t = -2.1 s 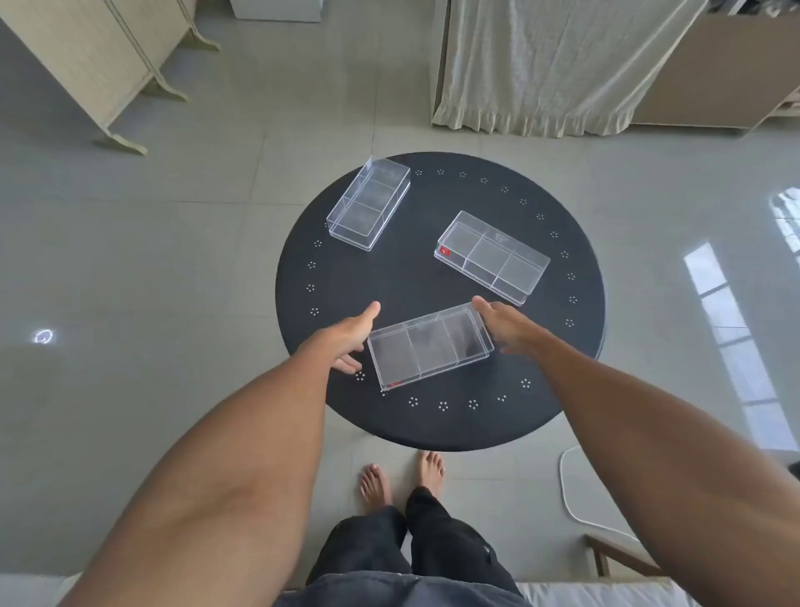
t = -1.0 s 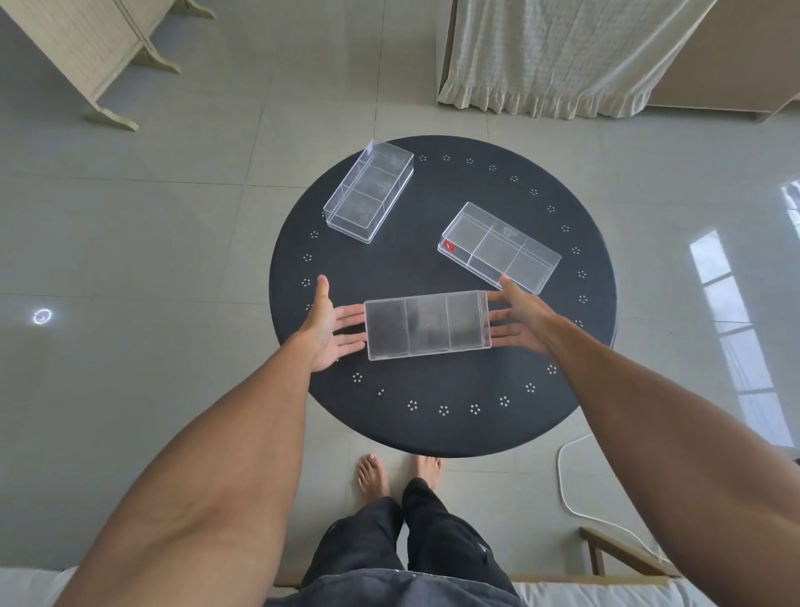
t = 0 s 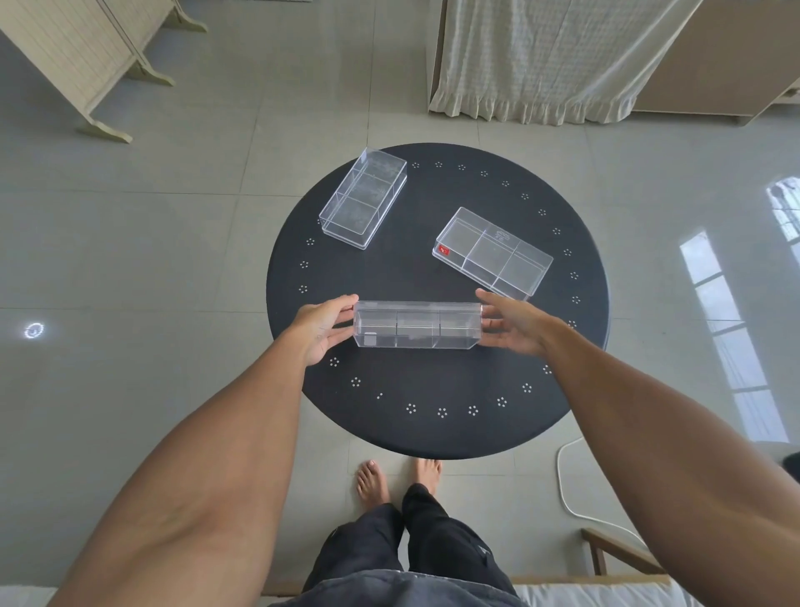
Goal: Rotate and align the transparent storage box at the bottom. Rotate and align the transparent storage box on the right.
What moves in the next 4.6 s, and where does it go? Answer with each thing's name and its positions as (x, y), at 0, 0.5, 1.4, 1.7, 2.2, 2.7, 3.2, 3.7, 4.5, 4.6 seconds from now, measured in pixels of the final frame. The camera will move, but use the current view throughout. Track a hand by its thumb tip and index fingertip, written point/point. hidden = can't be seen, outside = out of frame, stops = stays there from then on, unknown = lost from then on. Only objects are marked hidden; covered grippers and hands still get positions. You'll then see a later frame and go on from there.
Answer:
left hand: (360, 300)/(356, 305) (357, 313)/(356, 309) (329, 270)/(353, 297) (371, 235)/(391, 267) (430, 211)/(437, 229) (443, 194)/(449, 233) (439, 208)/(440, 236) (454, 212)/(447, 228) (448, 236)/(440, 235) (450, 240)/(445, 235)
right hand: (473, 298)/(471, 316) (472, 312)/(471, 312) (484, 287)/(476, 310) (524, 270)/(511, 292) (557, 260)/(548, 278) (554, 257)/(539, 276) (549, 233)/(540, 255) (553, 235)/(548, 244) (553, 247)/(552, 248) (554, 246)/(553, 246)

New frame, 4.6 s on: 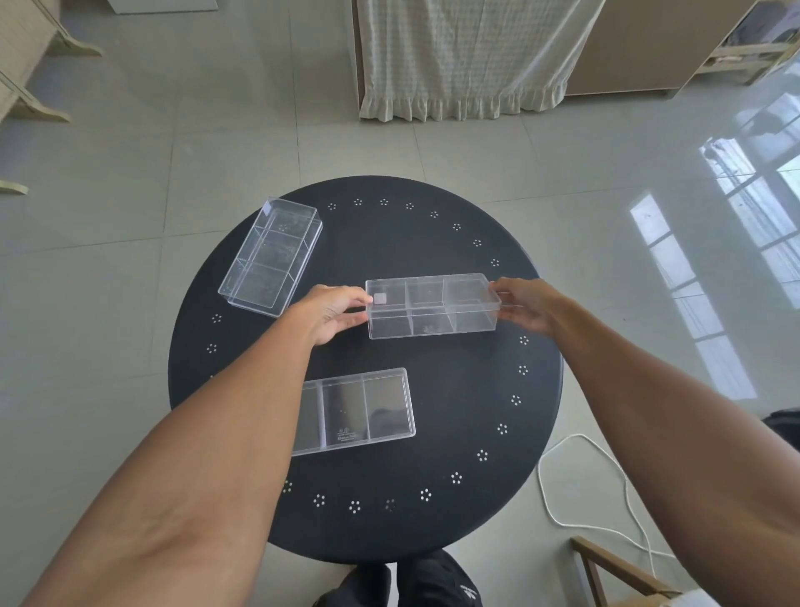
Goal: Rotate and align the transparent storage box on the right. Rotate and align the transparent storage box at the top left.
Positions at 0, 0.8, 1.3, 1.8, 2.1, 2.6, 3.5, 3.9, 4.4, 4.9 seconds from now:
transparent three-compartment storage box: (432, 307) (431, 302) (430, 302) (416, 306) stops
transparent three-compartment storage box: (271, 257) (271, 257) (271, 257) (271, 257) (271, 257) (273, 249) (293, 265) (284, 253) stops
left hand: (371, 304)/(367, 296) (376, 307)/(370, 291) (304, 291)/(300, 292) (220, 293)/(227, 311) (198, 287)/(236, 305) (173, 273)/(232, 293) (190, 240)/(237, 275) (181, 238)/(226, 264) (207, 230)/(222, 245) (217, 241)/(219, 247)
right hand: (490, 290)/(490, 288) (490, 296)/(485, 289) (464, 261)/(461, 278) (334, 220)/(338, 244) (308, 189)/(316, 218) (294, 160)/(312, 194) (340, 231)/(349, 255) (328, 210)/(339, 239) (337, 221)/(342, 235) (341, 231)/(348, 243)

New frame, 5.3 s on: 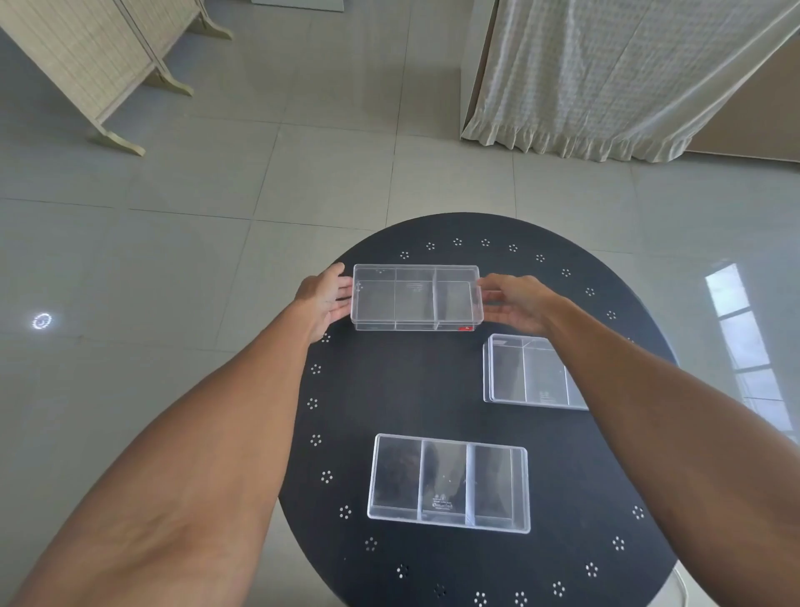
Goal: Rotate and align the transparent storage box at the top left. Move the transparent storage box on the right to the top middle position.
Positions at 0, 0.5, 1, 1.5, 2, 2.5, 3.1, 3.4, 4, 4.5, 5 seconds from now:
transparent three-compartment storage box: (538, 372) (538, 372) (538, 372) (538, 372) (538, 372) (538, 372) (538, 372) (538, 372) (538, 372) (524, 370) (444, 379)
transparent three-compartment storage box: (416, 298) (416, 297) (412, 298) (373, 291) (367, 298) (373, 303) stops
left hand: (344, 271)/(356, 285) (339, 260)/(357, 284) (337, 264)/(351, 294) (286, 258)/(311, 290) (278, 264)/(304, 297) (283, 269)/(312, 302) (287, 249)/(321, 281) (385, 273)/(409, 311) (499, 324)/(486, 363) (470, 324)/(465, 366) (368, 338)/(377, 376)
right hand: (479, 288)/(474, 290) (484, 287)/(475, 292) (477, 292)/(471, 301) (436, 284)/(429, 292) (431, 291)/(427, 299) (446, 291)/(439, 304) (485, 290)/(474, 313) (542, 321)/(532, 341) (659, 340)/(621, 375) (630, 343)/(597, 376) (535, 350)/(515, 385)

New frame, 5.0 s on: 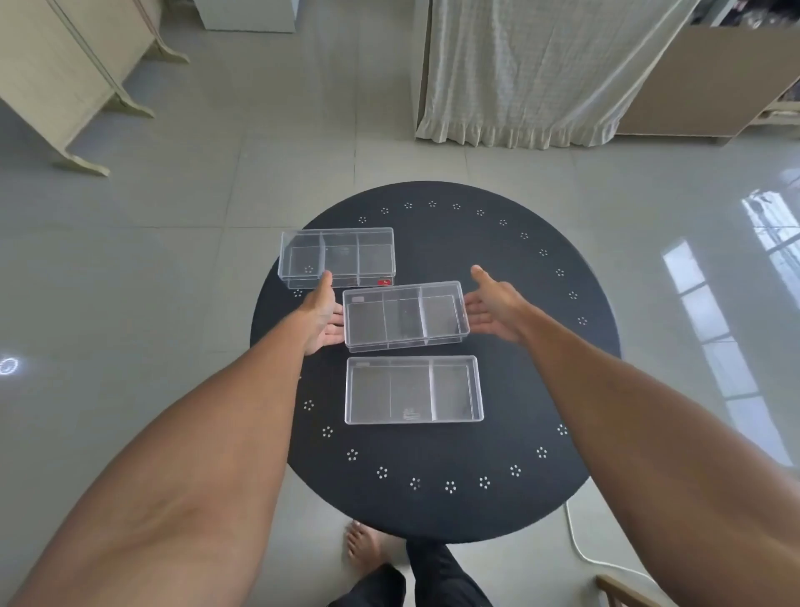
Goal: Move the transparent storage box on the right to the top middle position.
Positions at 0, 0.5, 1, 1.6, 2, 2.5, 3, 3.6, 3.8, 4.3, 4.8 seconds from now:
transparent three-compartment storage box: (405, 317) (353, 316) (341, 312) stops
left hand: (331, 275)/(344, 315) (259, 272)/(291, 317) (244, 264)/(278, 309) (242, 262)/(277, 305) (241, 262)/(277, 303) (239, 264)/(271, 302) (249, 301)/(263, 334) (240, 293)/(268, 326) (238, 286)/(271, 318) (235, 278)/(274, 312) (237, 275)/(274, 309)
right hand: (472, 271)/(461, 306) (410, 272)/(404, 307) (399, 266)/(394, 303) (400, 262)/(393, 299) (399, 265)/(393, 300) (408, 265)/(407, 298) (468, 294)/(462, 325) (453, 293)/(442, 317) (422, 277)/(415, 306) (404, 271)/(398, 307) (399, 270)/(396, 303)

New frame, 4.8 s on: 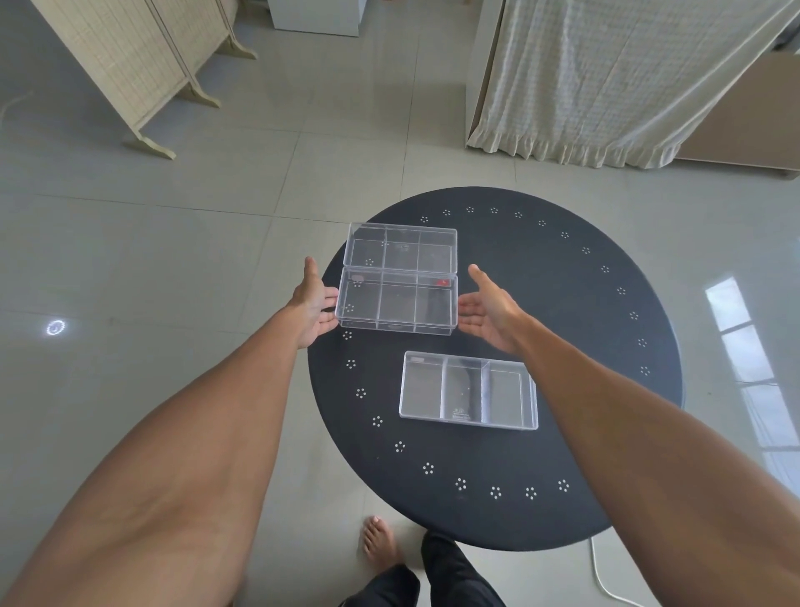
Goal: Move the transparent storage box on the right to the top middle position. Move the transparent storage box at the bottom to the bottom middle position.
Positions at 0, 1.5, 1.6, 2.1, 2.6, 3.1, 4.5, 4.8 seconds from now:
transparent three-compartment storage box: (469, 390) (463, 390) (454, 388) (400, 371) (391, 361) stops
left hand: (313, 259)/(338, 296) (386, 330)/(397, 377) (376, 328)/(388, 375) (317, 313)/(338, 360) (307, 302)/(331, 350) (309, 297)/(331, 342) (319, 267)/(335, 310) (424, 256)/(413, 296)
right hand: (468, 271)/(456, 304) (549, 356)/(523, 397) (539, 352)/(514, 395) (481, 332)/(461, 375) (470, 322)/(452, 366) (469, 320)/(451, 362) (491, 309)/(478, 339) (527, 304)/(515, 332)

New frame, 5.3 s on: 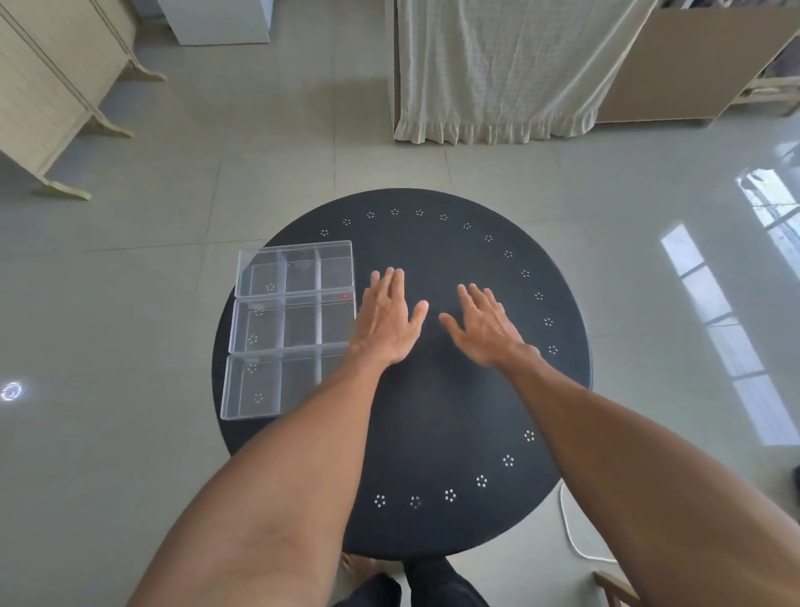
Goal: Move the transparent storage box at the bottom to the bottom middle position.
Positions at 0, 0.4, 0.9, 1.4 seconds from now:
left hand: (422, 300)/(394, 269) (428, 305)/(401, 280) (427, 311)/(402, 282) (429, 315)/(403, 285)

